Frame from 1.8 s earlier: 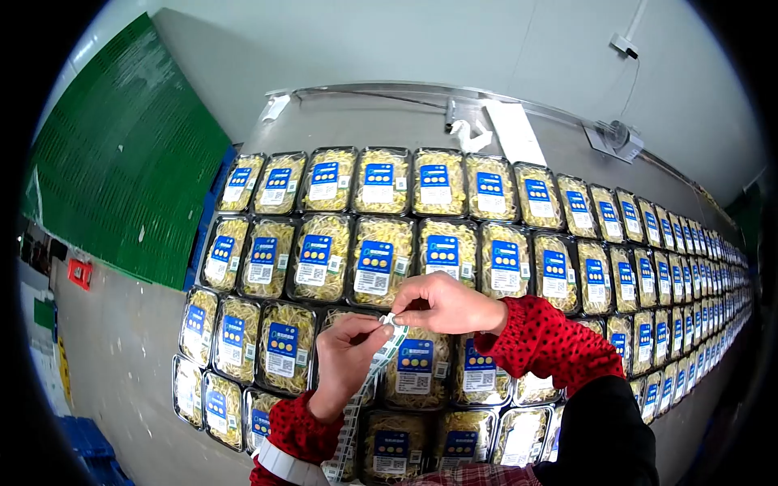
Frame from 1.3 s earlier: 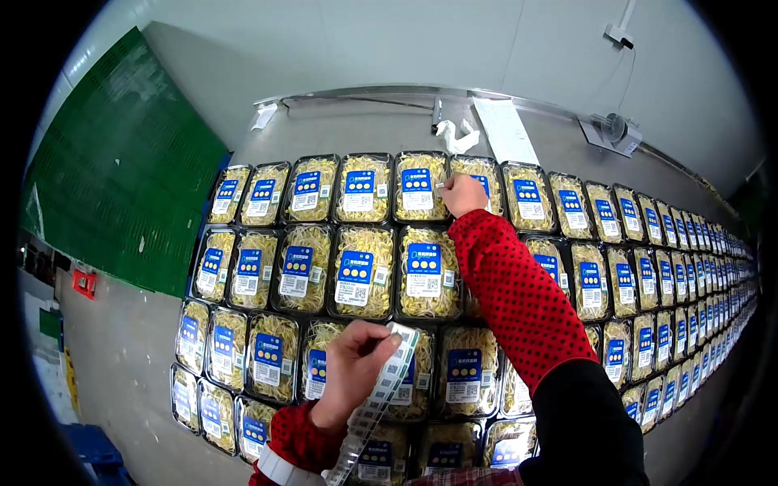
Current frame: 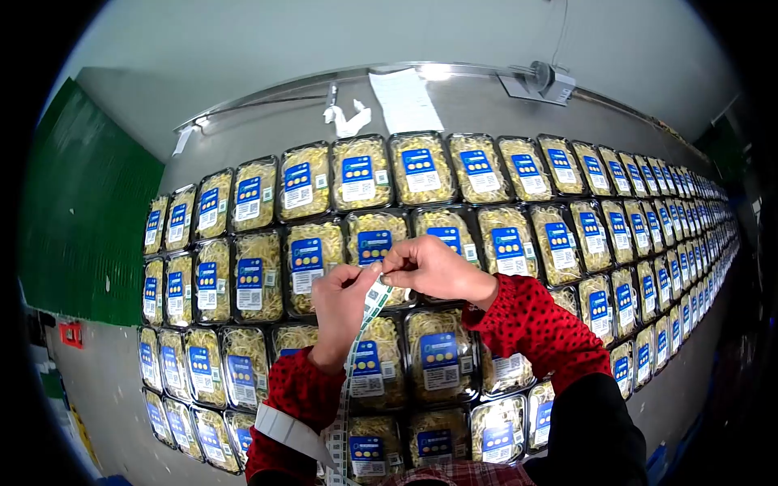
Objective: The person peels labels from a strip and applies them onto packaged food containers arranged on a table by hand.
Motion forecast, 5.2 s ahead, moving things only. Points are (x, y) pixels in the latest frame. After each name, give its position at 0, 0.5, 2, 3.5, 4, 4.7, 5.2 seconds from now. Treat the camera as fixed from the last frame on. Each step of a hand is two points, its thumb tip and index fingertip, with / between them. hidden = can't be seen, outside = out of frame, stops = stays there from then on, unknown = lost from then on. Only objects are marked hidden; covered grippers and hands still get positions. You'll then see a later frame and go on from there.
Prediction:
long strip of QR labels: (351, 358) (408, 357) (461, 364) (449, 371) (476, 365) (598, 326) (585, 317)
small QR sticker: (383, 272) (435, 167) (429, 162) (436, 160) (428, 169) stops
small QR sticker: hidden hidden hidden hidden (512, 275) (539, 169) (542, 168)
left hand: (373, 267)/(373, 279) (428, 278)/(422, 276) (478, 296)/(471, 295) (465, 300)/(459, 298) (501, 284)/(498, 283) (597, 269)/(592, 270) (591, 247)/(586, 253)
right hand: (387, 282)/(388, 275) (447, 163)/(455, 160) (451, 161)/(448, 157) (443, 164)/(451, 158) (518, 272)/(513, 276) (542, 164)/(544, 164) (601, 242)/(595, 239)

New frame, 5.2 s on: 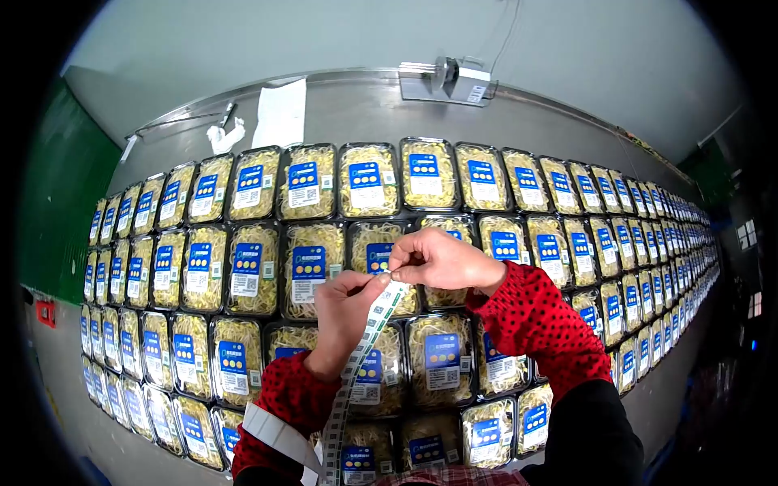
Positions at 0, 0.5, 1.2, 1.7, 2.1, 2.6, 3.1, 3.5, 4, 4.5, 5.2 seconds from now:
long strip of QR labels: (351, 367) (405, 363) (468, 346) (475, 343) (496, 340) (519, 331) (532, 337) (534, 333) (561, 324) (574, 327) (580, 339)
small QR sticker: (388, 276) (441, 178) (497, 199) (492, 191) (450, 176) (450, 176) (450, 176) (450, 176) hidden hidden hidden
small QR sticker: hidden hidden hidden hidden hidden (541, 263) (548, 182) stops
left hand: (383, 279)/(381, 285) (428, 285)/(423, 284) (495, 275)/(484, 284) (501, 272)/(492, 275) (518, 270)/(511, 274) (537, 269)/(531, 274) (552, 277)/(544, 280) (549, 275)/(545, 276) (571, 271)/(563, 277) (582, 269)/(576, 275) (583, 271)/(578, 277)
right hand: (398, 274)/(393, 268) (446, 170)/(455, 168) (508, 205)/(504, 206) (512, 188)/(511, 186) (529, 261)/(525, 258) (550, 265)/(546, 261) (551, 184)/(549, 185) (555, 228)/(551, 226) (581, 278)/(579, 275) (592, 270)/(591, 267) (595, 277)/(596, 274)

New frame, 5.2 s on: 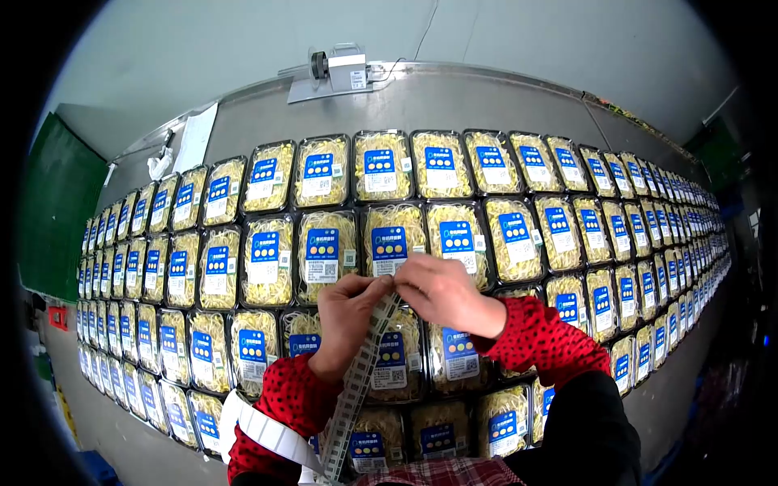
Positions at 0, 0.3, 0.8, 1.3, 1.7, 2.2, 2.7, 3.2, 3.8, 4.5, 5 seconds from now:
long strip of QR labels: (359, 371) (368, 356) (374, 362) (377, 348) (350, 366) (340, 363) (325, 371) outside (563, 442) (643, 325) (607, 313)
small QR sticker: hidden hidden (394, 276) (464, 166) (408, 162) (403, 154) (396, 167) hidden hidden hidden hidden
small QR sticker: hidden hidden hidden hidden hidden hidden hidden hidden (631, 394) (575, 167) (587, 170)
left hand: (386, 278)/(385, 285) (375, 268)/(389, 280) (387, 289)/(393, 276) (397, 292)/(400, 282) (377, 301)/(378, 276) (361, 308)/(359, 281) (314, 305)/(323, 294) (424, 434)/(434, 438) (594, 382)/(588, 380) (643, 290)/(640, 289) (596, 256)/(593, 253)
right hand: (404, 287)/(403, 283) (403, 284)/(399, 263) (406, 279)/(407, 275) (465, 162)/(473, 164) (412, 162)/(411, 156) (405, 150)/(405, 147) (391, 168)/(397, 151) (463, 447)/(470, 435) (610, 385)/(613, 375) (564, 165)/(562, 168) (579, 204)/(572, 201)

